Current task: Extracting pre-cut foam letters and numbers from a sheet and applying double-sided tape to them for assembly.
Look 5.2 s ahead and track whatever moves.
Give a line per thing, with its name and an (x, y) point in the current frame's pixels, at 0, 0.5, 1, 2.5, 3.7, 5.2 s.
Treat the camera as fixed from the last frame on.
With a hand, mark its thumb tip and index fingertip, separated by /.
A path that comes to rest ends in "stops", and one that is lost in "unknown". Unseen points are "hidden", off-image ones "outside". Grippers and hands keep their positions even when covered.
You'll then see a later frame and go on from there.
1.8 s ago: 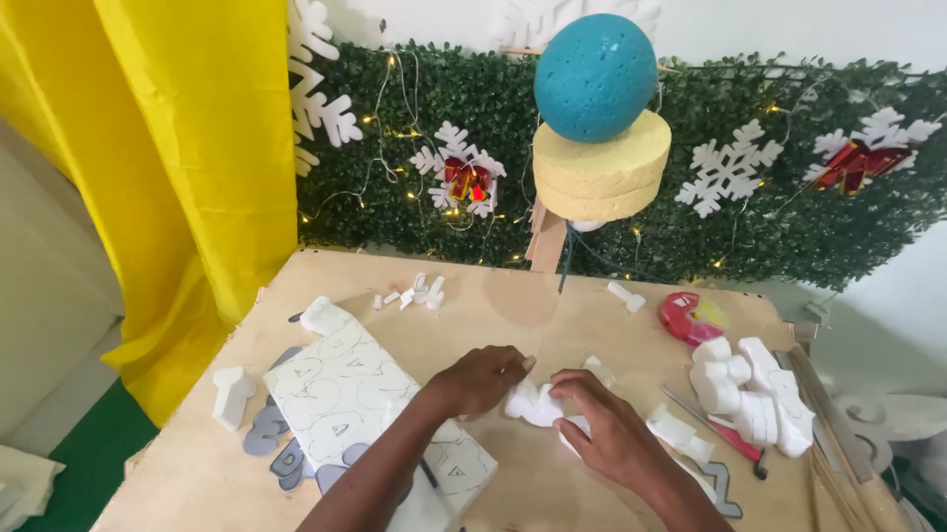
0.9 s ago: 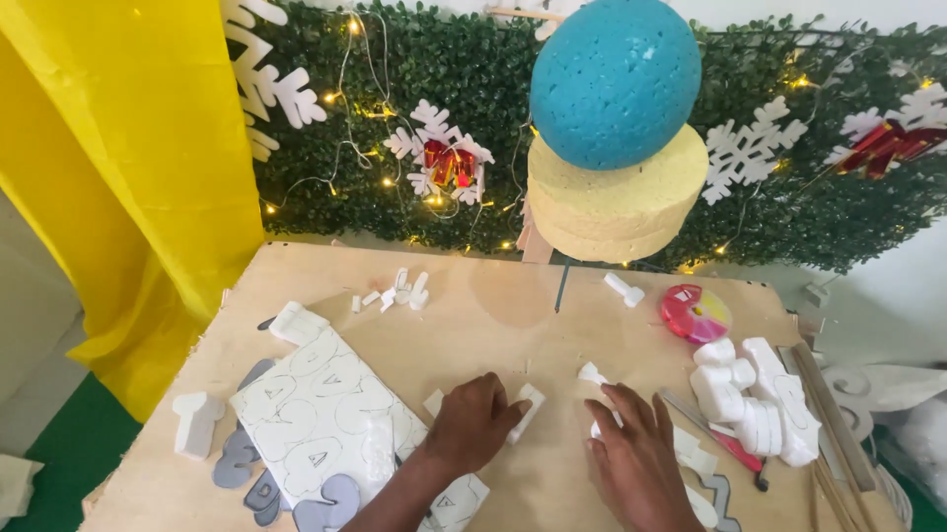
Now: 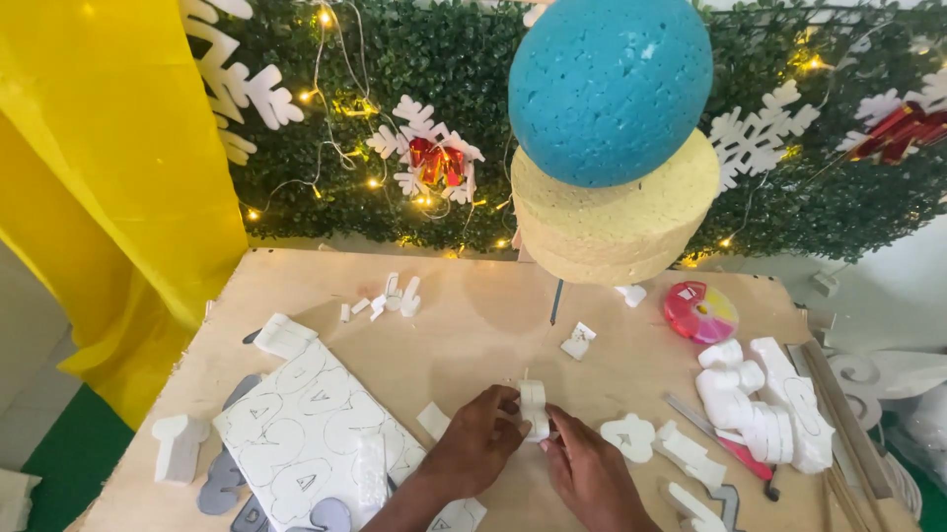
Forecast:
thick white foam letter: (533, 409) (532, 402) (530, 401) (532, 402) (522, 440) (522, 429)
left hand: (524, 424)/(518, 402) (522, 419)/(521, 387) (520, 420)/(519, 387) (519, 417)/(522, 385) (517, 443)/(513, 435) (501, 450)/(510, 449)
right hand: (549, 446)/(549, 411) (547, 438)/(546, 404) (545, 433)/(543, 403) (549, 431)/(546, 405) (535, 473)/(542, 441) outside

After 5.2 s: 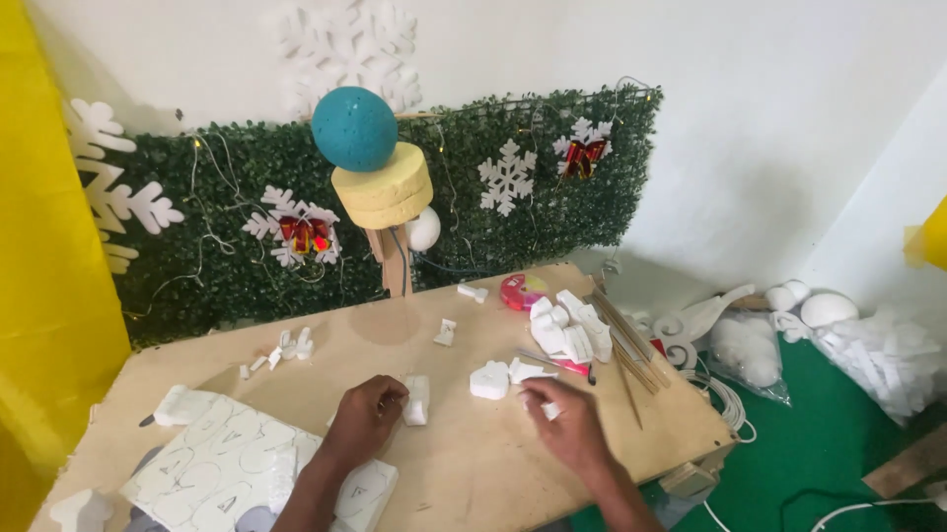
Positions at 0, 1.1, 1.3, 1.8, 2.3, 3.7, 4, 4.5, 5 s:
left hand: (397, 401)/(404, 398) (397, 403)/(404, 398) (397, 404)/(402, 399) (391, 403)/(402, 401) (390, 399)/(397, 395) (392, 400)/(387, 362) (391, 401)/(389, 362) (404, 425)/(406, 385) (408, 434)/(399, 384)
right hand: (524, 396)/(519, 384) (697, 399)/(701, 396) (694, 408)/(707, 402) (690, 404)/(716, 394) (664, 371)/(679, 358) (414, 415)/(414, 358) (417, 408)/(415, 358) (427, 407)/(423, 378) (427, 411)/(424, 373)

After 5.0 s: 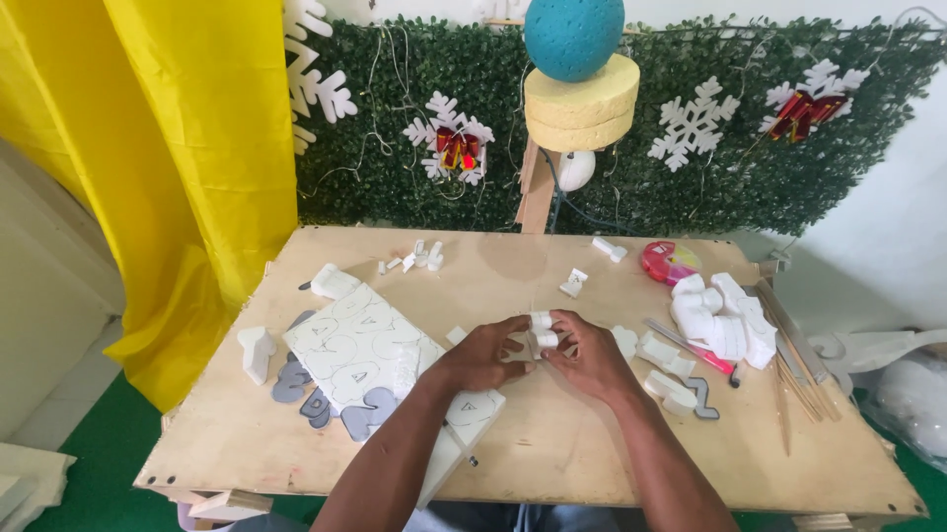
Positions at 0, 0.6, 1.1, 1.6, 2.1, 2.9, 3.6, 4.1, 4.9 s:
left hand: (529, 370)/(527, 319) (533, 375)/(526, 317) (530, 347)/(520, 302) (535, 309)/(524, 284) (534, 306)/(524, 298) (531, 305)/(531, 300) (539, 306)/(532, 296) stops
right hand: (546, 353)/(550, 315) (549, 352)/(552, 318) (553, 356)/(563, 309) (565, 342)/(564, 304) (551, 342)/(552, 302) (554, 334)/(550, 309) (554, 332)/(550, 307) (556, 321)/(548, 303) (554, 324)/(548, 303)

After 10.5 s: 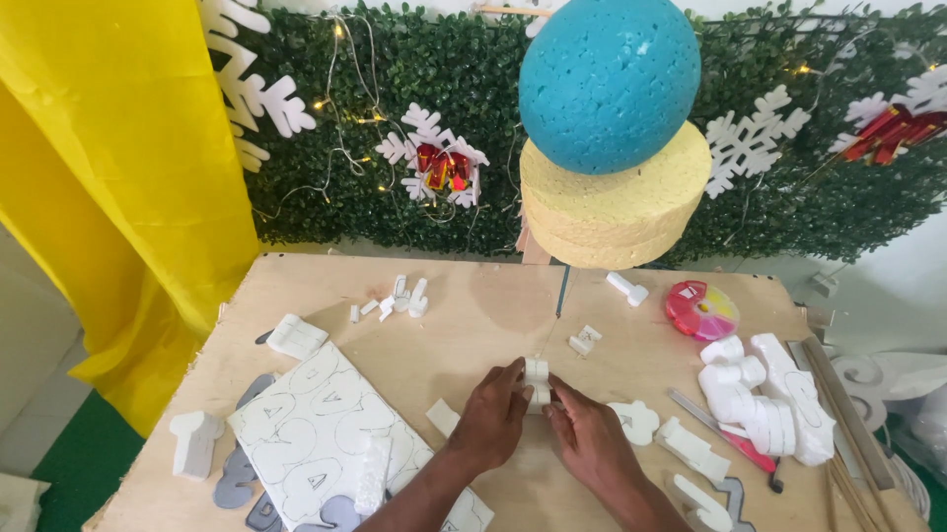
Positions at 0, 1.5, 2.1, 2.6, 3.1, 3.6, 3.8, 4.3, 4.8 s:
thick white foam letter: (537, 384) (537, 377) (538, 374) (538, 371) (537, 367) stops
left hand: (525, 388)/(523, 364) (525, 382)/(522, 354) (524, 377)/(528, 376) (525, 376)/(523, 350) (524, 374)/(520, 347) stops
right hand: (550, 409)/(547, 379) (550, 399)/(546, 373) (550, 396)/(545, 369) (552, 395)/(545, 367) (550, 392)/(546, 365) (551, 389)/(547, 364) stops

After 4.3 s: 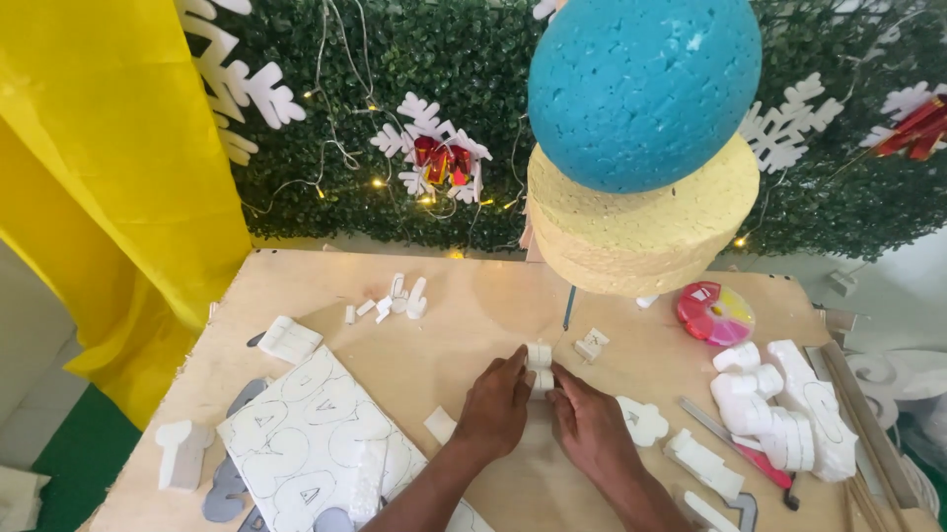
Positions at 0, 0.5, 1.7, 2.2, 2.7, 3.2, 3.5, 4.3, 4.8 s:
thick white foam letter: (540, 369) (539, 367) (539, 364) (539, 361) (538, 359) (537, 355) (538, 347) (510, 330) (492, 328)
left hand: (527, 376)/(523, 347) (526, 374)/(525, 349) (526, 369)/(524, 345) (526, 365)/(523, 342) (526, 362)/(526, 342) (526, 358)/(519, 335) (525, 359)/(521, 328) (517, 348)/(495, 320) (483, 359)/(479, 319)
right hand: (553, 396)/(551, 364) (554, 391)/(548, 364) (553, 388)/(550, 357) (561, 387)/(550, 356) (559, 391)/(549, 351) (555, 388)/(558, 343) (556, 386)/(561, 335) (569, 390)/(574, 333) (588, 416)/(583, 383)

